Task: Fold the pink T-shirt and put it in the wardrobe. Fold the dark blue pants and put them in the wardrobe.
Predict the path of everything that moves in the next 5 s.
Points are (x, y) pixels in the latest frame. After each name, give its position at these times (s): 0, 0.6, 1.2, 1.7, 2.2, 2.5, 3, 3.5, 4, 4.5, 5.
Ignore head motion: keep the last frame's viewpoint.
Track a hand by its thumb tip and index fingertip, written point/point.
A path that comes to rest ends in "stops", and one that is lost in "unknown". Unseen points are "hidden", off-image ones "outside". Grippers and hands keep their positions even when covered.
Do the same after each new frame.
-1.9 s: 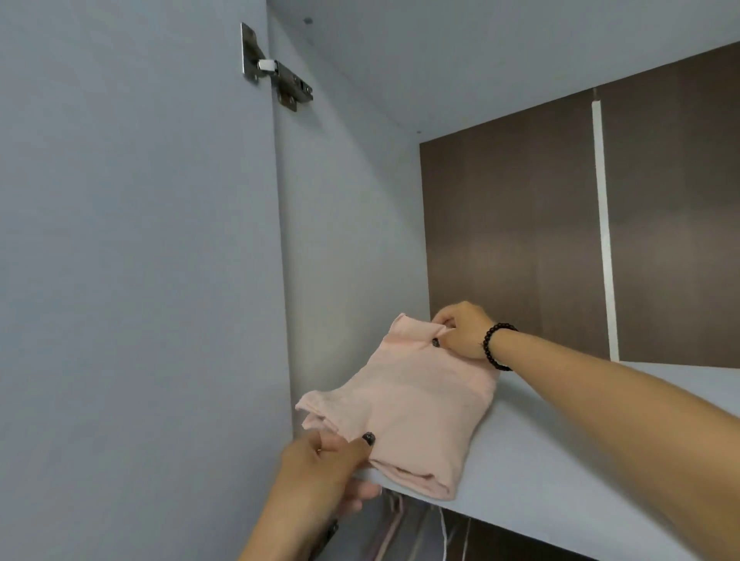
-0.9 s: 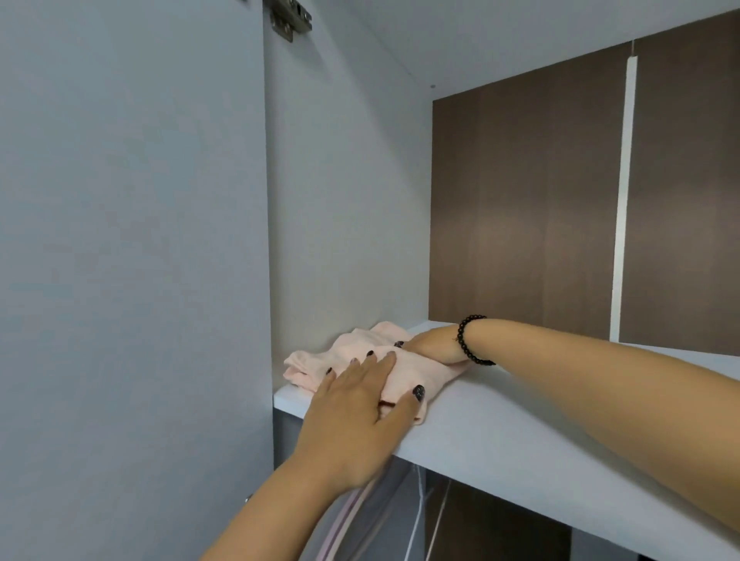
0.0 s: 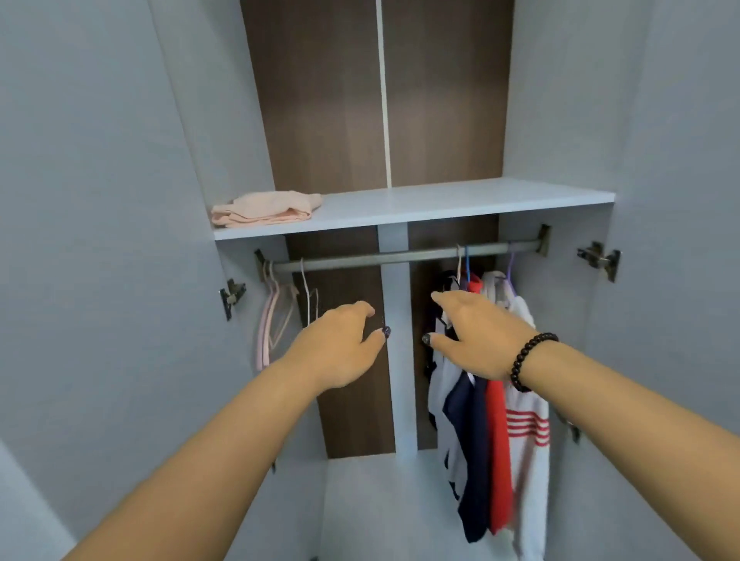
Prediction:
left hand: (386, 325)/(376, 303) outside unknown
right hand: (424, 330)/(434, 288) outside unknown

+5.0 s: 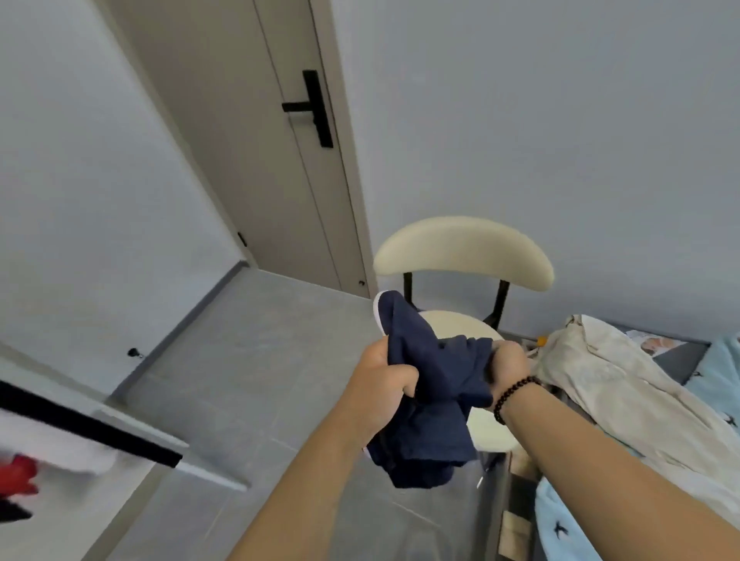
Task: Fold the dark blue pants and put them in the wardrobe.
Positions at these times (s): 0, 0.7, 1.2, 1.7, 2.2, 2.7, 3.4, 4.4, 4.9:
dark blue pants with white stripes: (430, 393) (27, 454) outside outside hidden hidden hidden hidden hidden
left hand: (412, 391)/(408, 374) outside outside outside unknown
right hand: (484, 353)/(486, 354) outside outside outside unknown

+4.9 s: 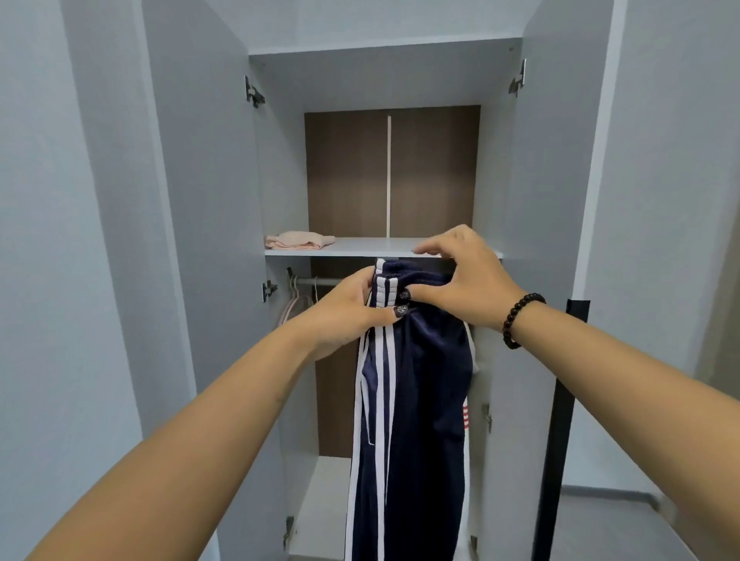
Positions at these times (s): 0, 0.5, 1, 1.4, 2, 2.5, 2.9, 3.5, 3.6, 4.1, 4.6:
dark blue pants with white stripes: (416, 411) (410, 443) (382, 468) (398, 436) (401, 487) (393, 447) (415, 491) (425, 474) (420, 466) (405, 525) (386, 469)
left hand: (401, 315)/(406, 279) (377, 339)/(383, 337) (364, 410)/(362, 396) (355, 492)/(358, 492) (367, 438)/(369, 451) (382, 511)/(381, 507) (375, 386)/(399, 401) (425, 382)/(430, 381) (424, 381)/(423, 382) (361, 391)/(363, 393) (368, 402)/(372, 392)
right hand: (403, 287)/(411, 254) (390, 297)/(393, 300) (367, 311)/(378, 312) (426, 274)/(439, 281) (380, 381)/(401, 383) (392, 283)/(405, 286) (407, 386)/(423, 387) (499, 437)/(452, 442) (473, 418)/(443, 421) (462, 398)/(466, 394) (452, 429)/(460, 445)

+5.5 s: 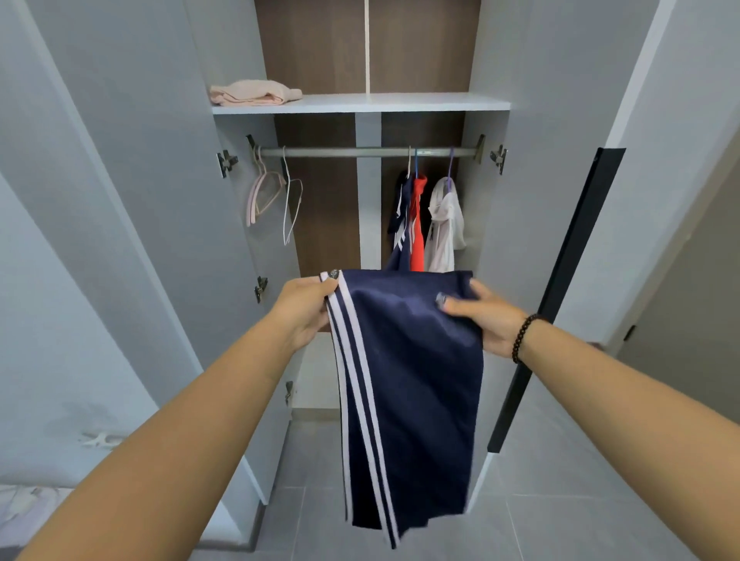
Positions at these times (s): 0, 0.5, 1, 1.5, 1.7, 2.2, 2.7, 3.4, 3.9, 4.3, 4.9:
dark blue pants with white stripes: (408, 387) (404, 336) (413, 368) (370, 384) (341, 414) (325, 428) (458, 392) (476, 371) (361, 305) (355, 303) (360, 254)
left hand: (338, 284)/(345, 287) (333, 263)/(329, 236) (356, 293)/(347, 255) (321, 333)/(313, 301) (288, 354)/(266, 322) (179, 277)/(176, 293) (407, 350)/(417, 354) (393, 258)/(425, 276) (321, 217)/(341, 235) (322, 285)/(321, 288) (326, 227)/(326, 210)
right hand: (434, 306)/(440, 289) (458, 251)/(459, 237) (472, 287)/(460, 249) (426, 340)/(436, 323) (397, 356)/(420, 340) (374, 279)/(365, 261) (470, 231)/(464, 245) (522, 305)/(532, 314) (422, 255)/(393, 274) (363, 254)/(373, 254) (391, 233)/(411, 226)

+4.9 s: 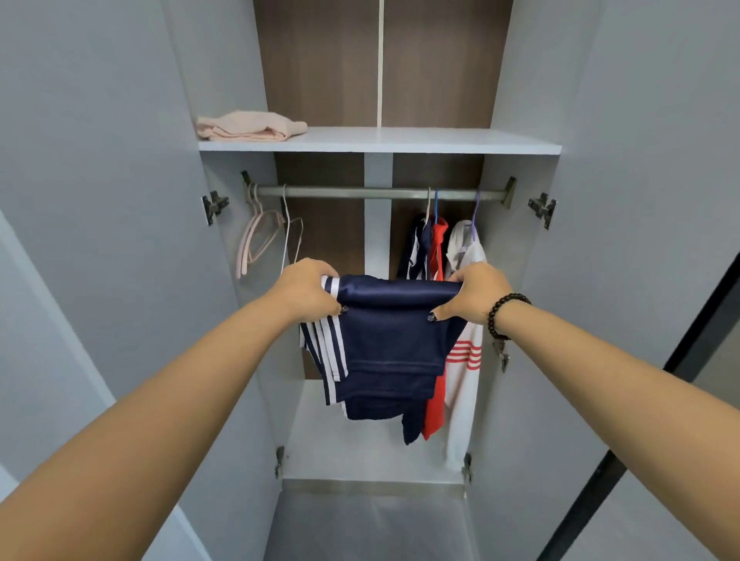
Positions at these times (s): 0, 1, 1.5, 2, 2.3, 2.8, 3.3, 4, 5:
dark blue pants with white stripes: (385, 345) (411, 326) (428, 318) (426, 377) (416, 373) (373, 324) (437, 219) (500, 146) (486, 142)
left hand: (340, 308)/(340, 282) (370, 295)/(345, 268) (363, 273)/(339, 260) (442, 315)/(438, 290) (405, 327)/(410, 303) (347, 246)/(347, 244) (392, 165)/(396, 164) (461, 123)/(434, 113) (492, 129)/(491, 135)
right hand: (428, 317)/(455, 307) (458, 276)/(478, 263) (441, 253)/(464, 248) (412, 255)/(407, 261) (457, 284)/(472, 268) (425, 269)/(422, 269) (460, 155)/(471, 148) (511, 90)/(532, 75) (489, 127)/(494, 131)

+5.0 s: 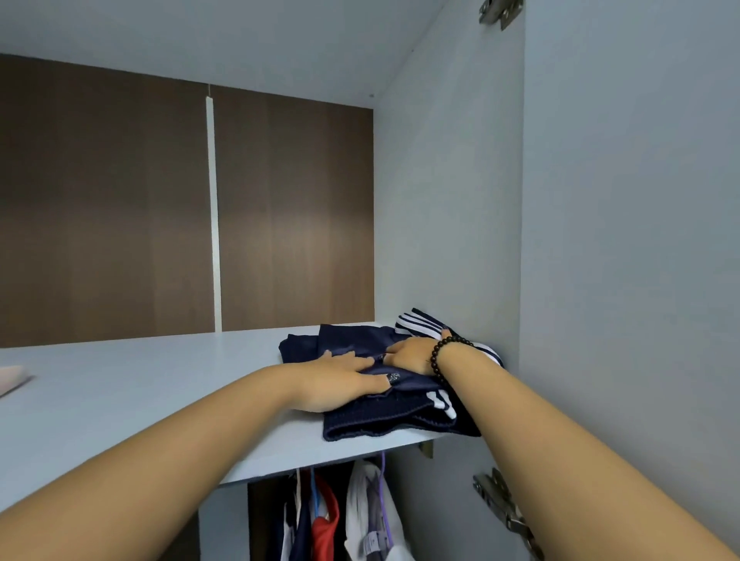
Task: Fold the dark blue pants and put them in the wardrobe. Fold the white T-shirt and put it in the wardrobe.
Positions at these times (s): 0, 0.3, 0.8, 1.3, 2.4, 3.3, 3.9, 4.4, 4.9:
dark blue pants with white stripes: (382, 382) (388, 390) (403, 363) (386, 350) (363, 379) (369, 367) (369, 367) (369, 367) hidden
left hand: (392, 379)/(389, 376) (427, 444)/(408, 373) (406, 409)/(395, 359) (389, 387)/(383, 362) (354, 347)/(315, 345) outside unknown
right hand: (382, 355)/(388, 352) (398, 363)/(402, 371) (436, 390)/(409, 378) (424, 386)/(403, 360) (370, 342)/(388, 333) unknown

